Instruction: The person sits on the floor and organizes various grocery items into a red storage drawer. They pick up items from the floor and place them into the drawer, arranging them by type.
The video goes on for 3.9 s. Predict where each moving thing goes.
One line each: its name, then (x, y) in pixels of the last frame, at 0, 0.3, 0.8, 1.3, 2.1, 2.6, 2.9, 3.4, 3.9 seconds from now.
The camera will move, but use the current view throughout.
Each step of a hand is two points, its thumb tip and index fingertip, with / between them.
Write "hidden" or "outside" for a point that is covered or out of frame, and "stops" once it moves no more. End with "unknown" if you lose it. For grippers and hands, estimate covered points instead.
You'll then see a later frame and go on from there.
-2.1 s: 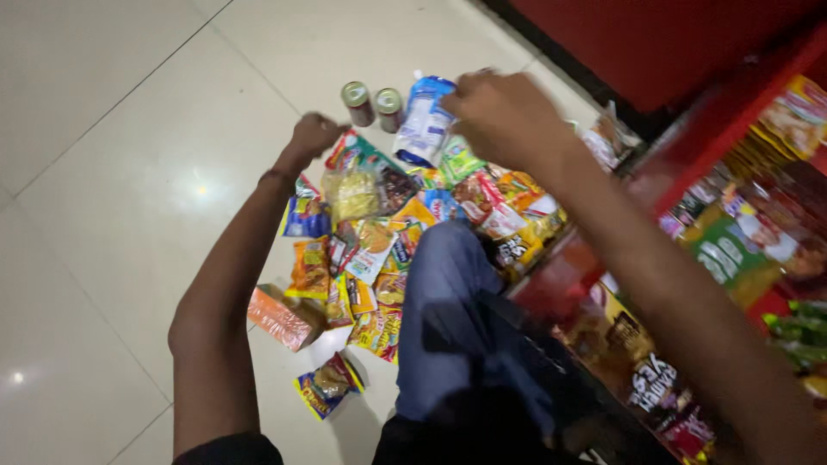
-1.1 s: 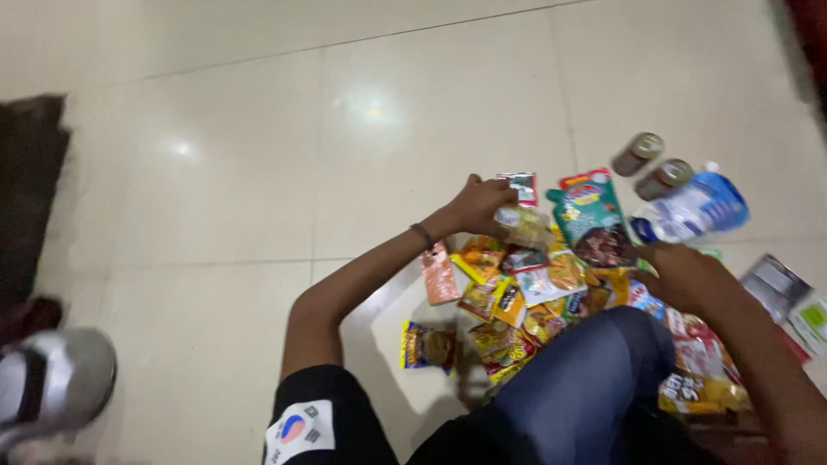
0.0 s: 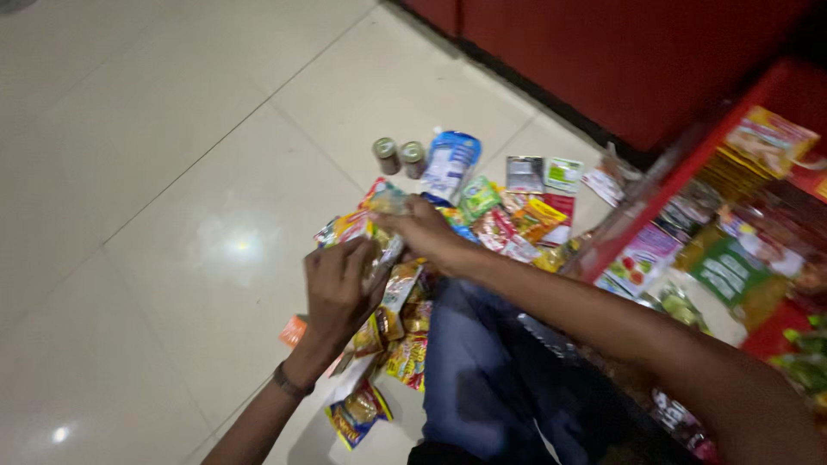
clear bag of yellow pasta with green label: (385, 232) (394, 205) (624, 216) outside outside outside outside outside outside
left hand: (385, 272)/(364, 243) (362, 280)/(344, 252) (589, 271)/(583, 222) outside outside outside outside outside outside
right hand: (374, 215)/(390, 214) (402, 199)/(419, 175) (692, 276)/(718, 192) outside outside outside outside outside outside

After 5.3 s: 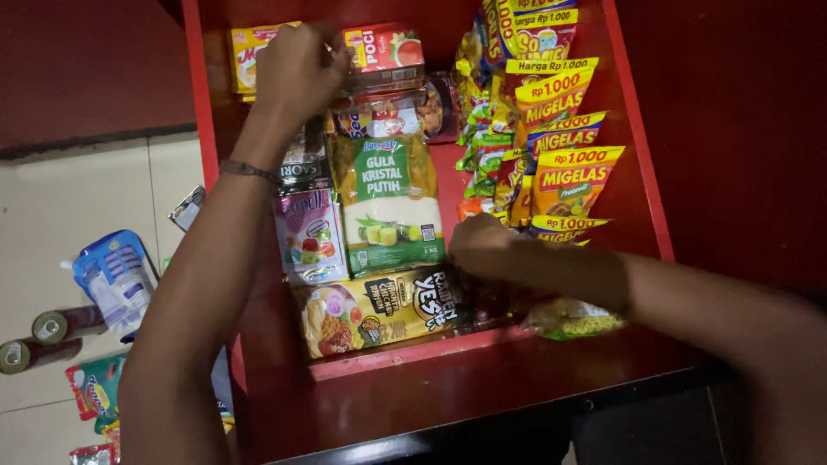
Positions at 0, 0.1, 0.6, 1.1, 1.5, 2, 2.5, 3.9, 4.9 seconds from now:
left hand: (344, 54)/(335, 53) (348, 58)/(337, 58) (352, 69)/(340, 67) (348, 61)/(335, 61) (347, 65)/(334, 64) (315, 61)/(298, 39) (309, 99)/(295, 60) (297, 106)/(301, 65) (353, 217)/(336, 174)
right hand: (470, 260)/(472, 255) (472, 256)/(473, 253) (489, 268)/(486, 260) (474, 289)/(476, 285) (474, 298)/(475, 293) (407, 109)/(401, 90) (379, 70)/(370, 65) (373, 76)/(364, 66) (373, 198)/(367, 178)

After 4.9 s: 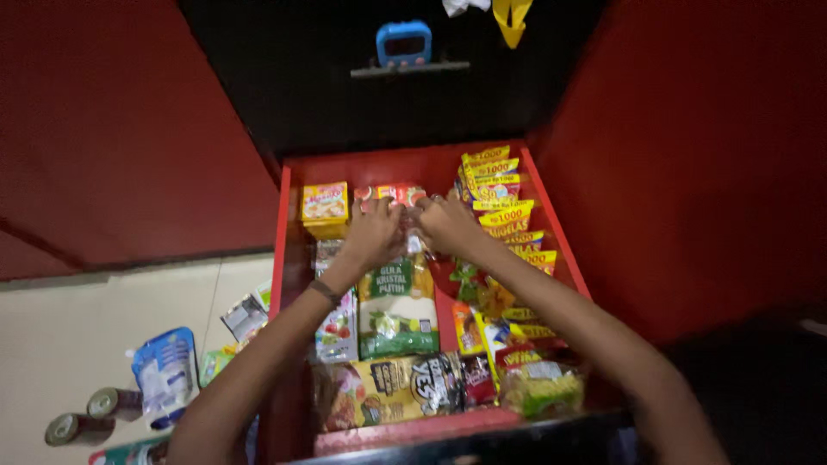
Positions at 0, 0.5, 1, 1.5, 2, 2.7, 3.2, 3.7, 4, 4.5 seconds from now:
small green sachet: (217, 366) (217, 366) (217, 366) (217, 366) (217, 366) (217, 366) (217, 366) (143, 266) (150, 270) (53, 212)
left hand: (400, 243)/(396, 210) (396, 224)/(388, 197) (420, 192)/(416, 176) (429, 194)/(422, 182) (425, 193)/(416, 187) (188, 274)/(172, 268) (233, 304)/(223, 306) (227, 313)/(216, 274) (232, 303)/(225, 276) (194, 259)/(198, 263)
right hand: (416, 228)/(415, 214) (468, 236)/(474, 213) (474, 208)/(477, 196) (478, 215)/(480, 205) (478, 220)/(492, 217) (240, 221)/(235, 215) (232, 225)/(230, 213) (221, 231)/(219, 220) (219, 228)/(218, 218) (220, 229)/(223, 214)

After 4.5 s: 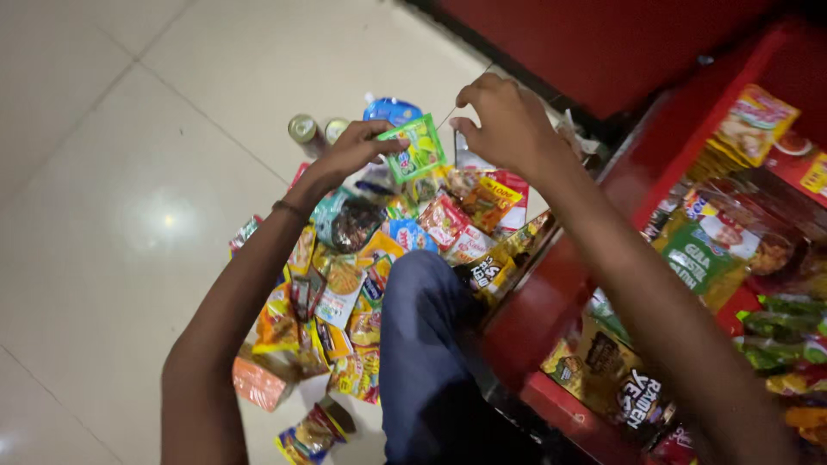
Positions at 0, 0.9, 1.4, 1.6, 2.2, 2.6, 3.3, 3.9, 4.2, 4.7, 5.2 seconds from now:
small green sachet: (412, 147) outside outside outside outside outside outside outside outside outside outside
left hand: (404, 142)/(403, 145) outside outside outside outside outside outside outside/(788, 8) outside/(808, 7) outside/(811, 16) outside/(822, 33)
right hand: (457, 125)/(466, 102) outside outside outside outside outside outside (795, 181)/(801, 173) (715, 211)/(722, 202) (646, 217)/(667, 192) (630, 223)/(637, 201)

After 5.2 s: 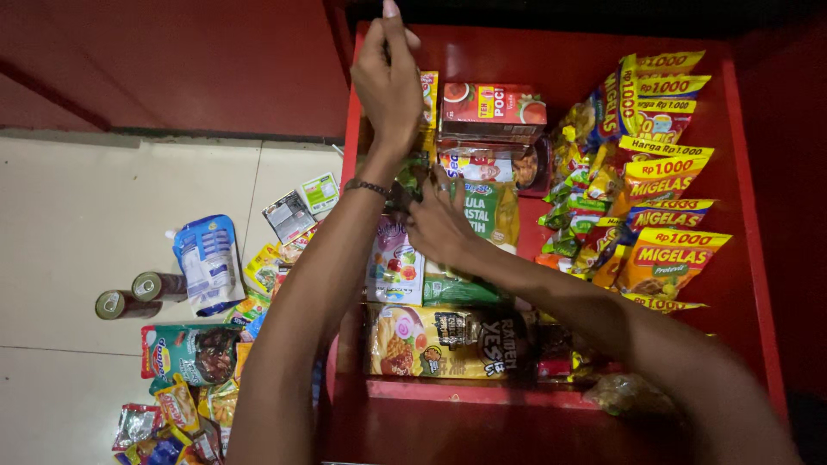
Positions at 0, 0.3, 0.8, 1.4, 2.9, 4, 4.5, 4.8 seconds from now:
small green sachet: (411, 177) (410, 217) stops
left hand: (389, 11)/(409, 51) (407, 23)/(416, 55) (434, 89)/(426, 76) (416, 72)/(403, 67) (415, 132)/(422, 119) (447, 168)/(450, 155) (326, 143)/(315, 140) (136, 207)/(130, 213)
right hand: (413, 228)/(411, 207) (452, 193)/(448, 169) (517, 109)/(527, 106) (507, 83)/(516, 94) (493, 124)/(494, 118) (484, 140)/(487, 134) (468, 130)/(468, 121) (300, 177)/(306, 167)

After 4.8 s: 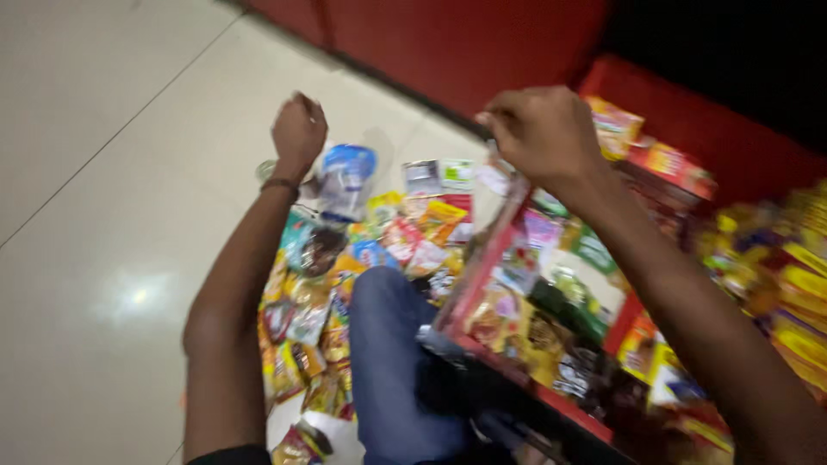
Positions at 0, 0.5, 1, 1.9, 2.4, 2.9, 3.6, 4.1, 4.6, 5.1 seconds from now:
orange and yellow Migelas noodle packet: (439, 220) (439, 220) (439, 220) (403, 156) (799, 120) (706, 240) (770, 253) (793, 200) (755, 242) (791, 210)
left hand: (321, 106)/(314, 109) (364, 194)/(360, 181) (412, 193)/(402, 191) (406, 147)/(403, 138) (758, 118)/(741, 105) (702, 241)/(709, 220) (737, 265)/(771, 247) (786, 204)/(764, 197) (723, 254)/(745, 229) (773, 258)/(805, 211)
right hand: (485, 120)/(490, 116) (421, 156)/(423, 135) (409, 119)/(415, 101) (471, 104)/(477, 103) outside/(820, 140) (742, 243)/(748, 230) outside (799, 254)/(810, 232) (818, 249)/(810, 242) (799, 253)/(812, 228)

